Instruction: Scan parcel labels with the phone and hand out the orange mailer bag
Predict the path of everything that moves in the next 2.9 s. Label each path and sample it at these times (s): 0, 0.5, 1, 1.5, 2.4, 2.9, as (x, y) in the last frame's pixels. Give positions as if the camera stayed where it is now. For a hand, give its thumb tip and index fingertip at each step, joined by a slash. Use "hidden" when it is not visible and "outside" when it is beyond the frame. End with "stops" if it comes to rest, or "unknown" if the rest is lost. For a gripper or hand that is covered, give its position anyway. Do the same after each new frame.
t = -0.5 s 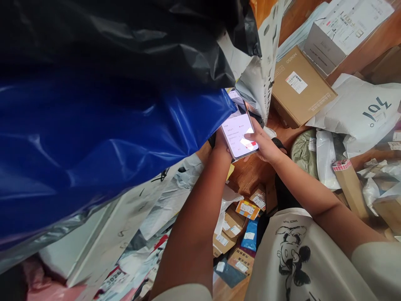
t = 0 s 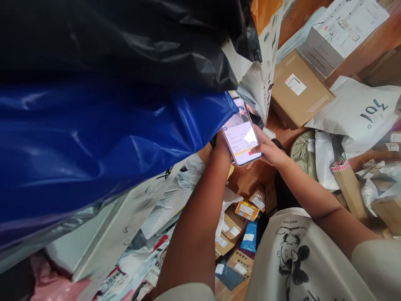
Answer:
smartphone: (241, 134) (251, 152) (266, 165) (260, 162) (255, 163) (257, 164)
right hand: (249, 153)/(240, 122) (260, 178)/(253, 142) (274, 186)/(265, 155) (270, 182)/(259, 156) (267, 183)/(253, 156) (273, 184)/(256, 155)

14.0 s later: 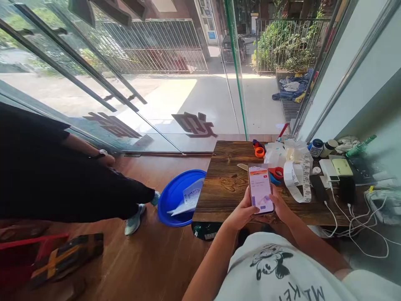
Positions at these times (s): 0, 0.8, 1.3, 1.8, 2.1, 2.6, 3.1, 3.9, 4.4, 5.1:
smartphone: (261, 190) (249, 191) (249, 194) (245, 193) stops
left hand: (259, 213)/(254, 180) (245, 212)/(243, 179) (242, 215)/(244, 181) (238, 213)/(241, 181) (238, 213)/(240, 182) (237, 212)/(240, 181) (237, 213)/(241, 181) (235, 214)/(240, 184) stops
right hand: (267, 194)/(259, 181) (251, 203)/(249, 184) (256, 181)/(247, 183) (256, 201)/(253, 182) (255, 207)/(254, 185) (256, 206)/(251, 187) (255, 206)/(250, 188) (256, 208)/(249, 191) (256, 209)/(248, 192) (255, 210)/(254, 190)

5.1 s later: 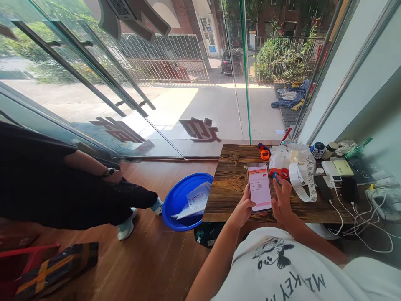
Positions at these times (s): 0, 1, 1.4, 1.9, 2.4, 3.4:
smartphone: (259, 187) (261, 188) (262, 187) (238, 188) outside hidden
left hand: (255, 206)/(253, 179) (256, 207)/(253, 178) (258, 208)/(257, 179) (235, 208)/(229, 181) outside unknown
right hand: (273, 199)/(271, 180) (262, 185)/(260, 184) (257, 184)/(261, 178) (245, 177)/(233, 183) outside unknown

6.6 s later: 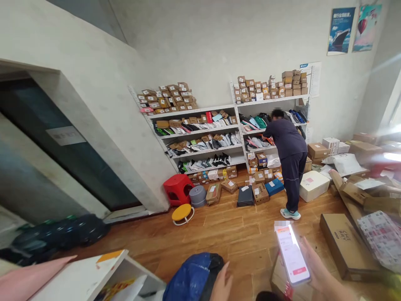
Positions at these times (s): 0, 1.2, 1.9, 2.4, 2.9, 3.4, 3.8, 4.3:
smartphone: (292, 253) hidden (238, 269) hidden hidden hidden hidden hidden
left hand: (236, 264)/(234, 254) (245, 156)/(249, 163) unknown

